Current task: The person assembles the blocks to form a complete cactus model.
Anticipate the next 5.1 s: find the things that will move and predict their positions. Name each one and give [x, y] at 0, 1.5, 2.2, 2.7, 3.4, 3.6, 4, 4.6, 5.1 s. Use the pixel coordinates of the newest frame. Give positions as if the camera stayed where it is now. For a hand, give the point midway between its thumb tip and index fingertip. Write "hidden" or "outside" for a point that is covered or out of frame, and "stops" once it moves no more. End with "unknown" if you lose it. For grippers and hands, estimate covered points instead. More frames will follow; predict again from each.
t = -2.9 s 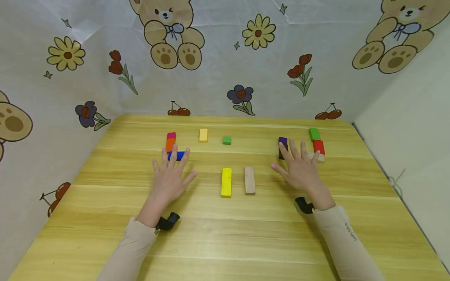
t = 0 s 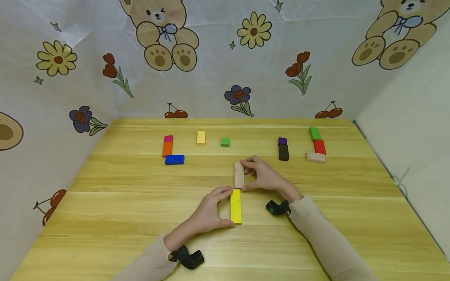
small green cube: [225, 142] [225, 142] [225, 142] [225, 142] [225, 142] [225, 143] [232, 145] [235, 158] [235, 160]
left hand: [238, 207] [238, 205] [242, 195] unknown
right hand: [244, 175] [239, 173] [242, 152] [231, 137] [230, 142] [230, 142] [238, 145] [241, 158] [241, 160]

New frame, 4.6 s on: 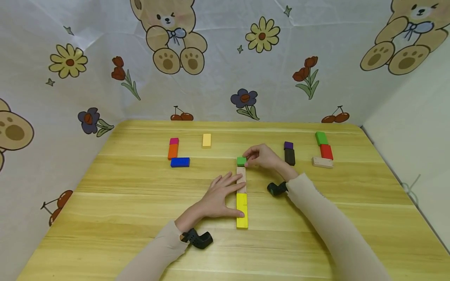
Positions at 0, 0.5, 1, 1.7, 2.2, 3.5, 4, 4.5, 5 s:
shorter natural wood block: [323, 162] [323, 162] [323, 162] [323, 162] hidden [322, 162] [321, 162] [315, 158] [277, 167]
right hand: [247, 161] [247, 163] [254, 161] [295, 153] [318, 151] [332, 164] [332, 165] [325, 161] [288, 169]

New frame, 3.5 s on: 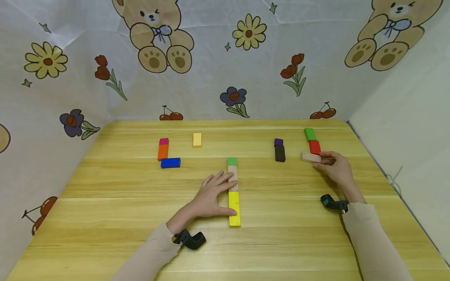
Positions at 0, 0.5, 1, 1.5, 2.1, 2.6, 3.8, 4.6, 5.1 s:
shorter natural wood block: [311, 158] [310, 158] [304, 154] [268, 164] [248, 171] stops
right hand: [320, 159] [321, 160] [314, 157] [278, 165] [258, 172] [256, 174] [288, 149] [285, 154] [286, 154]

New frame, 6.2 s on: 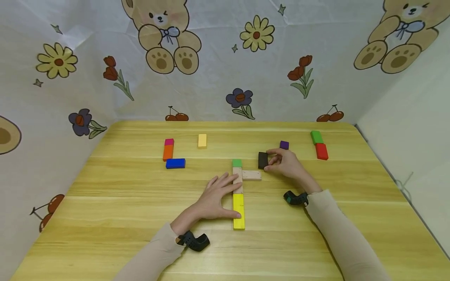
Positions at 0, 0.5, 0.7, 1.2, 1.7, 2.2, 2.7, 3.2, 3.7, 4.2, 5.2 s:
right hand: [269, 160] [267, 162] [266, 162] [265, 163] [265, 163] [274, 155] [290, 142] [290, 145] [290, 145] [293, 143] [325, 147]

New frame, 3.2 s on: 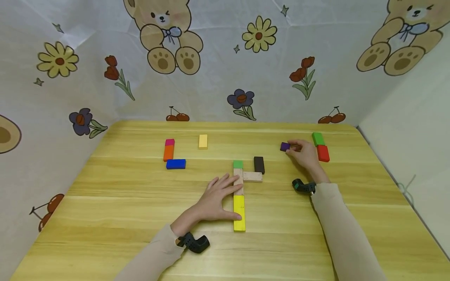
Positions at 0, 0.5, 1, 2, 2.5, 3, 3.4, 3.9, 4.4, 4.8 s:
red block: [323, 153] [323, 153] [323, 153] [323, 153] [320, 153] [320, 152] [311, 138] [267, 140] [259, 147] [259, 149]
right hand: [291, 146] [291, 147] [294, 145] [327, 149] [326, 154] [327, 152] [317, 138] [274, 139] [264, 147] [264, 149]

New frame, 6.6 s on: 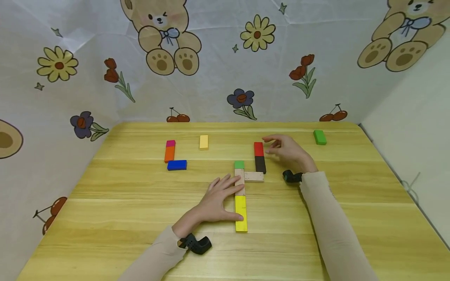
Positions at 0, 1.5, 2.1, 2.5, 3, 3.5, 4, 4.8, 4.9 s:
short pale yellow block: [204, 142] [204, 142] [204, 142] [204, 142] [204, 142] [205, 142] [225, 138] [238, 150] [239, 151]
left hand: [246, 202] [246, 202] [214, 151] [205, 139] [205, 141] [205, 140] [224, 138] [239, 150] [239, 150]
right hand: [268, 145] [267, 154] [262, 163] unknown

